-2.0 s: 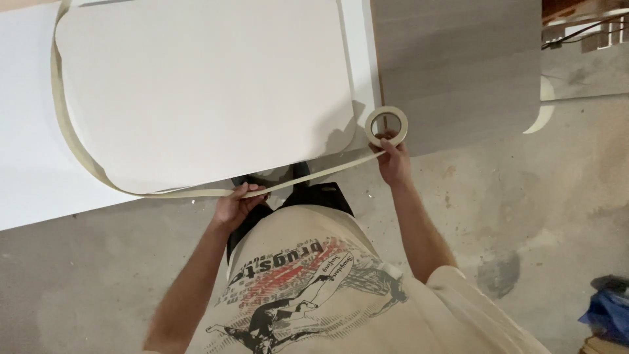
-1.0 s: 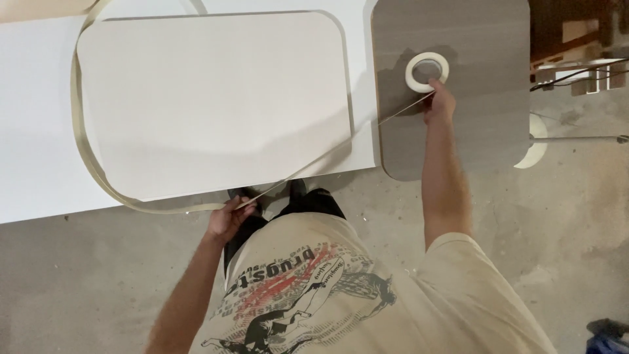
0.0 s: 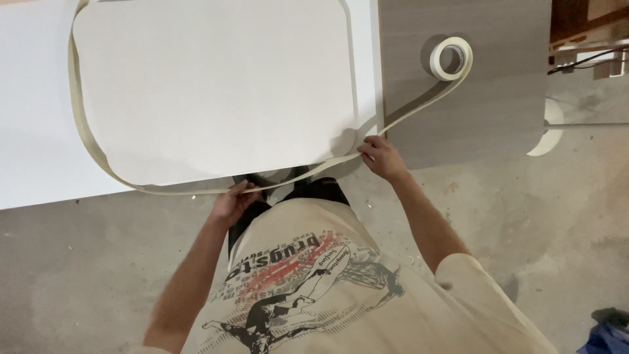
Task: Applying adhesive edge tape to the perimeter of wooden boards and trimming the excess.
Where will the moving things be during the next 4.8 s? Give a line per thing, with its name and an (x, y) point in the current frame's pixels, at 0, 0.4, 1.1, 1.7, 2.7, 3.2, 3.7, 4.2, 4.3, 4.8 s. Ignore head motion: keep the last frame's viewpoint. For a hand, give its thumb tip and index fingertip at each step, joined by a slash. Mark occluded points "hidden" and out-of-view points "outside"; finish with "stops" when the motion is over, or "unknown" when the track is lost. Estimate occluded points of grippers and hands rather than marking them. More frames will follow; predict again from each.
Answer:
long strip of cream edge tape: (201, 192) (208, 186) (250, 175) (230, 173) stops
left hand: (244, 182)/(248, 186) (233, 177)/(237, 180) (163, 183)/(165, 184) (99, 172)/(94, 169) (99, 159)/(97, 156) (104, 147)/(101, 146) (96, 109)/(95, 109) (74, 22)/(75, 23) (81, 12)/(81, 12) outside
right hand: (363, 153)/(360, 150) (364, 159)/(362, 157) (364, 143)/(364, 141) (363, 144)/(361, 140) (361, 139)/(361, 137) (358, 133)/(357, 127) (356, 118)/(362, 114) (351, 107)/(359, 107) (350, 105)/(357, 106) (350, 103)/(354, 104)

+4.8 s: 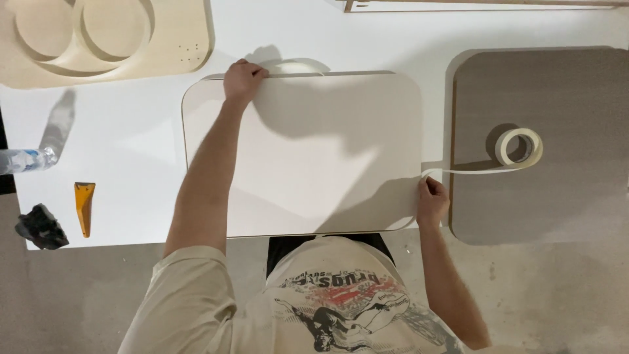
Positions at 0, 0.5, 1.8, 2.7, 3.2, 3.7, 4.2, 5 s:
left hand: (264, 71)/(265, 74) (302, 75)/(298, 77) (307, 80)/(300, 81) (310, 79)/(301, 81) (309, 81)/(301, 81) (305, 84)/(303, 81) (303, 81)/(303, 78) (310, 63)/(301, 70)
right hand: (423, 179)/(425, 179) (424, 170)/(429, 169) (424, 100)/(425, 101) (395, 72)/(398, 69) (355, 73)/(354, 73) (330, 81)/(327, 76) (315, 79)/(312, 77) (308, 82)/(308, 78)

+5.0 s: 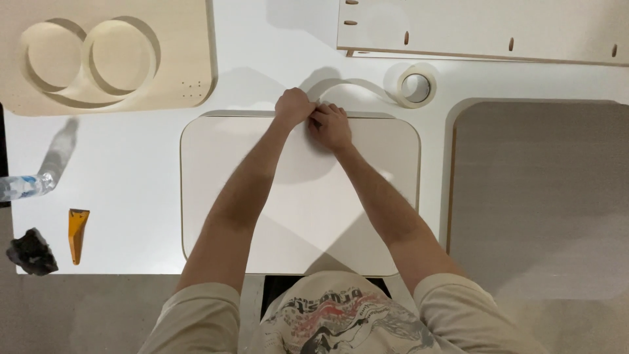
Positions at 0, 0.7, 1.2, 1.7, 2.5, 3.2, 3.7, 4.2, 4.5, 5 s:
long strip of cream edge tape: (295, 275) (292, 274) (293, 274) (294, 274) (293, 274) (293, 274) (294, 275) (289, 270) (281, 273) (286, 273)
left hand: (313, 103)/(304, 110) (305, 96)/(314, 86) (304, 101)/(325, 97) (307, 102)/(336, 93) (315, 105)/(315, 103) (297, 91)/(306, 92) (269, 158)/(274, 149) (184, 229)/(183, 220) (207, 210)/(209, 202) (293, 222)/(296, 213)
right hand: (310, 122)/(310, 117) (312, 114)/(314, 111) (316, 111)/(313, 107) (317, 110)/(316, 106) (323, 109)/(324, 108) (322, 110)/(321, 107) (319, 108)/(317, 105) (394, 129)/(387, 121) (347, 178)/(345, 171) (335, 232)/(336, 221)

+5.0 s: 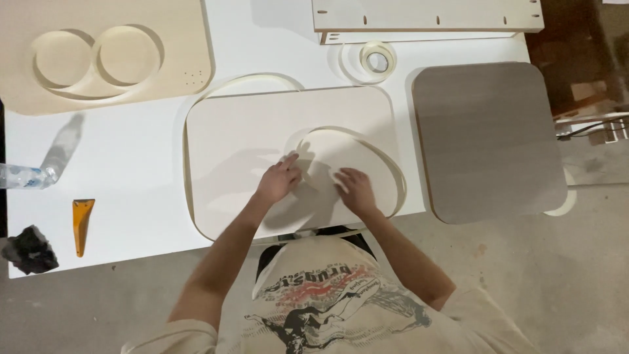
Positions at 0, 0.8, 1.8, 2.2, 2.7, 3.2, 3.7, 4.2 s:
long strip of cream edge tape: (295, 239) (289, 175) (283, 152) (301, 152) (304, 159) (304, 155) (286, 164) (286, 164)
left hand: (298, 179)/(298, 174) (270, 187)/(268, 179) (184, 177)/(182, 173) (228, 135)/(221, 129) (257, 188)/(247, 181) (212, 202)/(192, 199) (208, 189)/(190, 197) (193, 187)/(189, 204)
right hand: (336, 184)/(335, 173) (354, 166)/(355, 154) (325, 87)/(325, 86) (366, 191)/(368, 192) (358, 190)/(365, 188) (363, 168)/(364, 176) (390, 155)/(405, 161) (386, 156)/(390, 169)

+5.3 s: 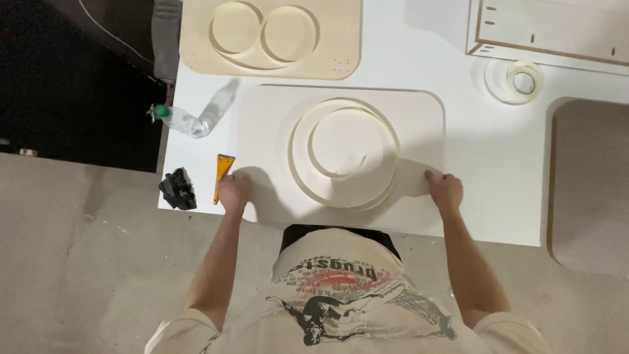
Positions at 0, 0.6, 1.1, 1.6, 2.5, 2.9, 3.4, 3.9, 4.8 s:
white rounded board: (340, 157) (332, 157) (331, 153) (331, 153) (331, 153) (331, 153) (331, 153) (336, 142) (248, 149)
yellow scraper: (222, 173) (188, 155) (214, 74) outside (386, 64) stops
clear plastic water bottle: (182, 121) (182, 121) (227, 93) (382, 15) (377, 15) stops
crumpled black cloth: (178, 189) (178, 189) (178, 189) (178, 189) (178, 189) (170, 193) (195, 151) (156, 197) (148, 189)
left hand: (247, 177)/(234, 179) (198, 157)/(181, 156) (229, 72)/(213, 67) outside (381, 89)/(380, 73) (202, 177)/(189, 164) (198, 164)/(204, 146) (150, 196)/(155, 191) (133, 168)/(131, 166)
right hand: (425, 172)/(440, 182) (419, 172)/(435, 180) (421, 173)/(435, 178) (413, 174)/(427, 177) (414, 177)/(428, 180) (416, 176)/(434, 178) (416, 171)/(432, 175) (419, 171)/(434, 173) (329, 174)/(349, 168)

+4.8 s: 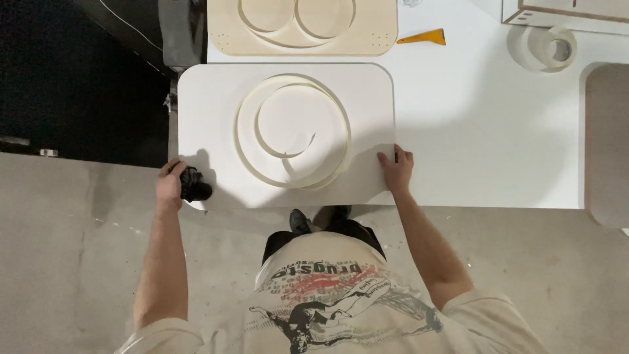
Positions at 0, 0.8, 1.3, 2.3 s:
white rounded board: (287, 136) (273, 135) stops
crumpled black cloth: (194, 184) (365, 211) (486, 246) (424, 161)
left hand: (184, 162)/(177, 161) (368, 195)/(358, 184) (473, 248)/(462, 219) (429, 175)/(432, 160)
right hand: (379, 155)/(397, 148) (372, 223)/(381, 198) (494, 242)/(476, 230) (580, 206)/(564, 211)

